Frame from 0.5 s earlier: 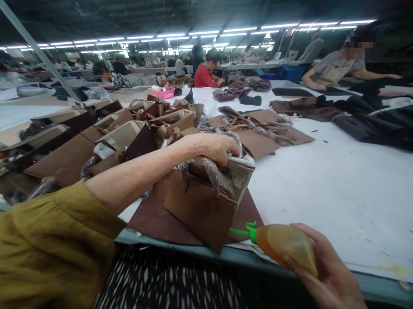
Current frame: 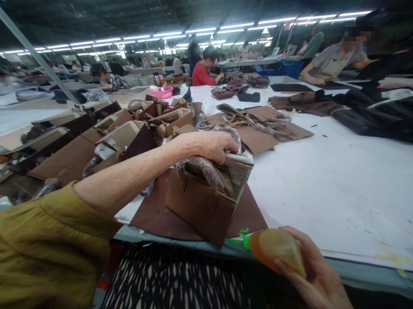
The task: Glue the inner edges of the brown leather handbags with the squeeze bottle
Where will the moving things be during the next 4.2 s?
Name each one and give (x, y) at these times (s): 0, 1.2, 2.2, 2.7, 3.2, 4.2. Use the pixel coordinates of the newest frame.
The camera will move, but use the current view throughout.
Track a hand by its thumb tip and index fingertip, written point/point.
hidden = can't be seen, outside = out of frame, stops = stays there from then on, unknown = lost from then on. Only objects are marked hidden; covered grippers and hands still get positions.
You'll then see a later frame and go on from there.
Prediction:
squeeze bottle of amber glue with green nozzle: (276, 251) (276, 220) (276, 229) (277, 238) (274, 253) (275, 274)
brown leather handbag with plastic-wrapped handles: (206, 194) (195, 208) (191, 221) stops
left hand: (217, 160)/(231, 163) (206, 189)/(214, 179) (198, 212)/(207, 198) (196, 212)/(206, 200) (197, 211)/(206, 200) (199, 208)/(207, 195)
right hand: (276, 255)/(280, 234) (278, 219)/(285, 208) (277, 225)/(281, 217) (277, 236)/(280, 225) (275, 246)/(278, 235) (276, 266)/(278, 252)

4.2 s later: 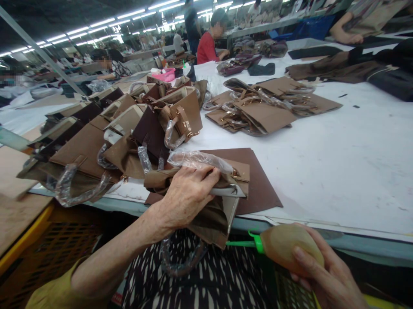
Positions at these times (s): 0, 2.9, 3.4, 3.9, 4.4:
squeeze bottle of amber glue with green nozzle: (290, 248) hidden (352, 126) (284, 101) (306, 94)
brown leather handbag with plastic-wrapped handles: (200, 200) (235, 132) (223, 153) (210, 174) (209, 175)
left hand: (209, 187)/(217, 174) (274, 155)/(266, 159) unknown

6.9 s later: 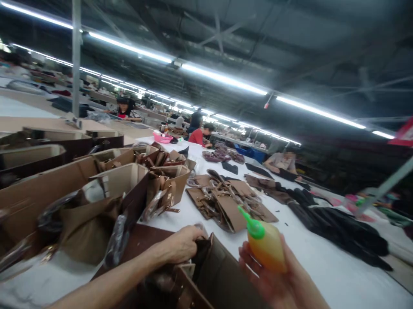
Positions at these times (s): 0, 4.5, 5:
brown leather handbag with plastic-wrapped handles: (197, 276) outside (178, 307)
left hand: (193, 254)/(211, 255) (217, 277)/(210, 270) (220, 266)/(213, 256)

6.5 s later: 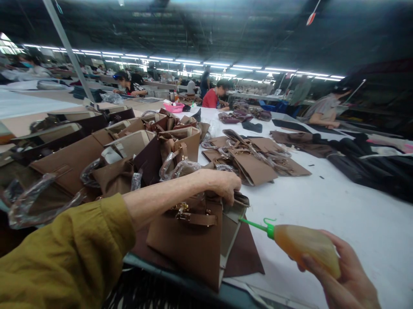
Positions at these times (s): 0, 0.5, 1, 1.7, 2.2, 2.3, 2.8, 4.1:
squeeze bottle of amber glue with green nozzle: (305, 246) (299, 261) (289, 270) (279, 282) (297, 279) (301, 278) (289, 261) (277, 268)
brown leather handbag with plastic-wrapped handles: (197, 233) (196, 233) (191, 232) (191, 232) (204, 210) (208, 203) (207, 208) (194, 222)
left hand: (230, 204)/(227, 199) (231, 206)/(229, 200) (230, 206)/(228, 200) (225, 207)/(230, 207) (229, 195)/(234, 196) (232, 192)/(238, 194) (233, 210)/(244, 208) (210, 238)/(222, 233)
right hand: (305, 254)/(313, 234) (301, 265)/(307, 246) (298, 274)/(301, 254) (286, 288)/(288, 263) unknown

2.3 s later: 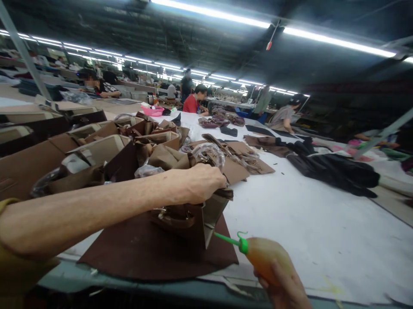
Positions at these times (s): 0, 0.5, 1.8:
squeeze bottle of amber glue with green nozzle: (267, 261) (259, 248) (249, 256)
brown leather handbag with plastic-wrapped handles: (187, 204) (187, 210) (174, 225)
left hand: (208, 192)/(214, 194) (210, 209)/(220, 206) (189, 238)/(201, 232)
right hand: (273, 258)/(270, 248) (258, 247)/(264, 237) (250, 252)/(255, 243)

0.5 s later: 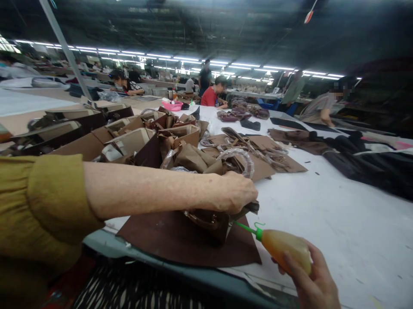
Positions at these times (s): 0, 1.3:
squeeze bottle of amber glue with green nozzle: (284, 250) (273, 256)
brown leather handbag with plastic-wrapped handles: (206, 202) (195, 215)
left hand: (232, 203)/(242, 202) (210, 229)/(221, 225)
right hand: (284, 249)/(291, 239) (274, 253)/(279, 244)

